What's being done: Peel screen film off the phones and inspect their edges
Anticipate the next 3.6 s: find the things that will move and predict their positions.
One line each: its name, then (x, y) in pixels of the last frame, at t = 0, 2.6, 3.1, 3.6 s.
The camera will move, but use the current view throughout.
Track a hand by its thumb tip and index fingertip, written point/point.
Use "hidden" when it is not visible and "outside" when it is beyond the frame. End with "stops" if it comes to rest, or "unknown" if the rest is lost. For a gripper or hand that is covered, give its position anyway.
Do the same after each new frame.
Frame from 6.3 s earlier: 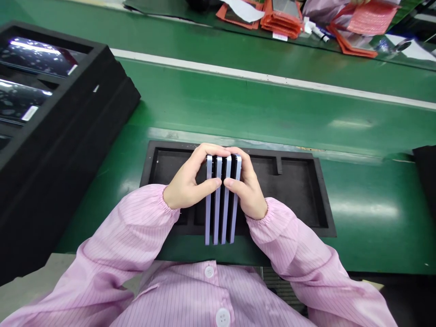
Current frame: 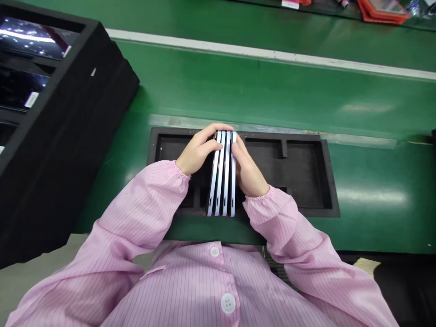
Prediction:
stack of four lavender phones: (223, 174) (220, 243) (237, 224) (231, 176)
left hand: (218, 148)/(232, 133) (247, 286)/(238, 182) (260, 323)/(273, 320) (200, 230)/(205, 240)

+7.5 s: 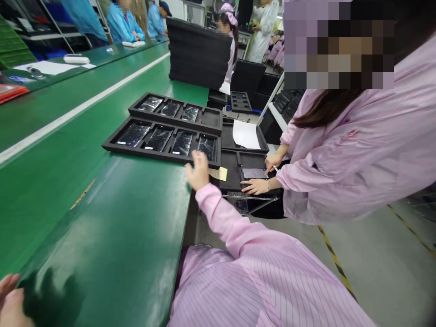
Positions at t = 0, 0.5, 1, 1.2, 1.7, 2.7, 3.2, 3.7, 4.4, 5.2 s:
right hand: (188, 164)/(193, 152) (115, 323)/(106, 289) (110, 303)/(63, 305) outside outside (66, 265)/(79, 245) unknown

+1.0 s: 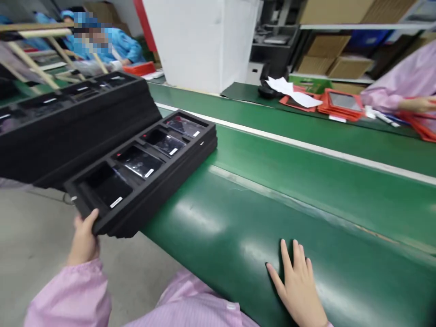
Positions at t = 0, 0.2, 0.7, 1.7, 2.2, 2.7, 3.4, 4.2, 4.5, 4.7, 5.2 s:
black foam tray: (149, 154) (152, 154) (147, 159) (229, 223) (289, 250) (270, 231) stops
clear screen film with red tab: (108, 186) (112, 187) (105, 195) (171, 221) (234, 216) (223, 220) (222, 225) (232, 230) (221, 223) (218, 221) (202, 232)
clear screen film with red tab: (138, 162) (142, 161) (138, 164) (215, 223) (269, 238) (255, 230) stops
left hand: (99, 204)/(94, 200) (107, 206)/(106, 203) (108, 225)/(92, 222) (137, 247)/(142, 209) (219, 201)/(223, 185) (220, 174)/(222, 178) (220, 174)/(223, 177) (218, 173)/(222, 177) (219, 180)/(224, 178) (213, 195)/(226, 184) (212, 199)/(223, 193)
right hand: (269, 266)/(283, 242) (260, 216)/(272, 202) (259, 202)/(265, 192) (307, 242)/(307, 236) unknown

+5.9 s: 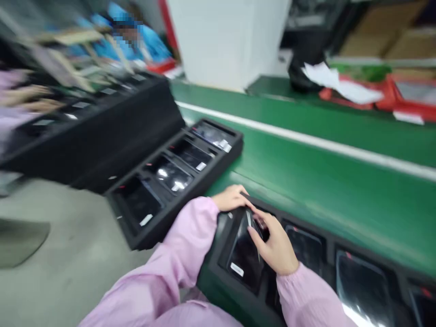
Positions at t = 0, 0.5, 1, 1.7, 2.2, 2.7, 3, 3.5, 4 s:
clear screen film with red tab: (247, 248) (247, 231) (245, 228) (241, 235) (243, 243) (245, 247) (229, 257) (236, 242) (243, 238)
left hand: (244, 201)/(252, 208) (226, 213)/(225, 205) (233, 256)/(223, 229) (237, 207)/(237, 202) (250, 179)/(255, 182) (252, 180)/(256, 188) (251, 181)/(255, 188) (251, 181)/(255, 188) (247, 179)/(253, 186)
right hand: (249, 226)/(249, 212) (251, 212)/(253, 196) (251, 211)/(247, 193) (256, 215)/(250, 201) (260, 220)/(252, 212) (268, 233)/(263, 239) (243, 246)/(236, 247) (251, 232)/(244, 229) (258, 223)/(255, 220)

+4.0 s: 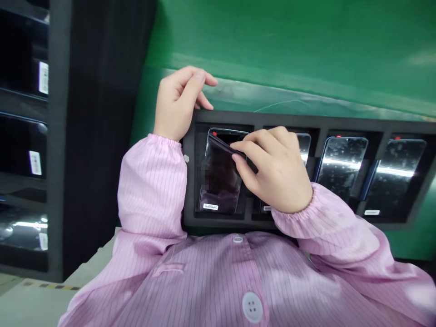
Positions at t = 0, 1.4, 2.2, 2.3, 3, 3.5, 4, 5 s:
clear screen film with red tab: (222, 174) (220, 177) (232, 180) (221, 179) stops
clear screen film with red tab: (285, 173) (285, 173) (285, 173) (285, 173) (278, 179) (280, 183) (289, 184) (285, 186)
left hand: (201, 71)/(216, 86) (201, 73)/(213, 82) (212, 71)/(212, 80) (211, 71)/(211, 80) (196, 85)/(208, 84) (196, 92)/(207, 86) (197, 87)/(208, 83) unknown
right hand: (237, 153)/(232, 149) (236, 152)/(221, 132) (257, 150)/(248, 164) (247, 153)/(229, 151) (286, 144)/(284, 137) (276, 144)/(270, 140) (313, 152)/(305, 158) (293, 149)/(278, 148)

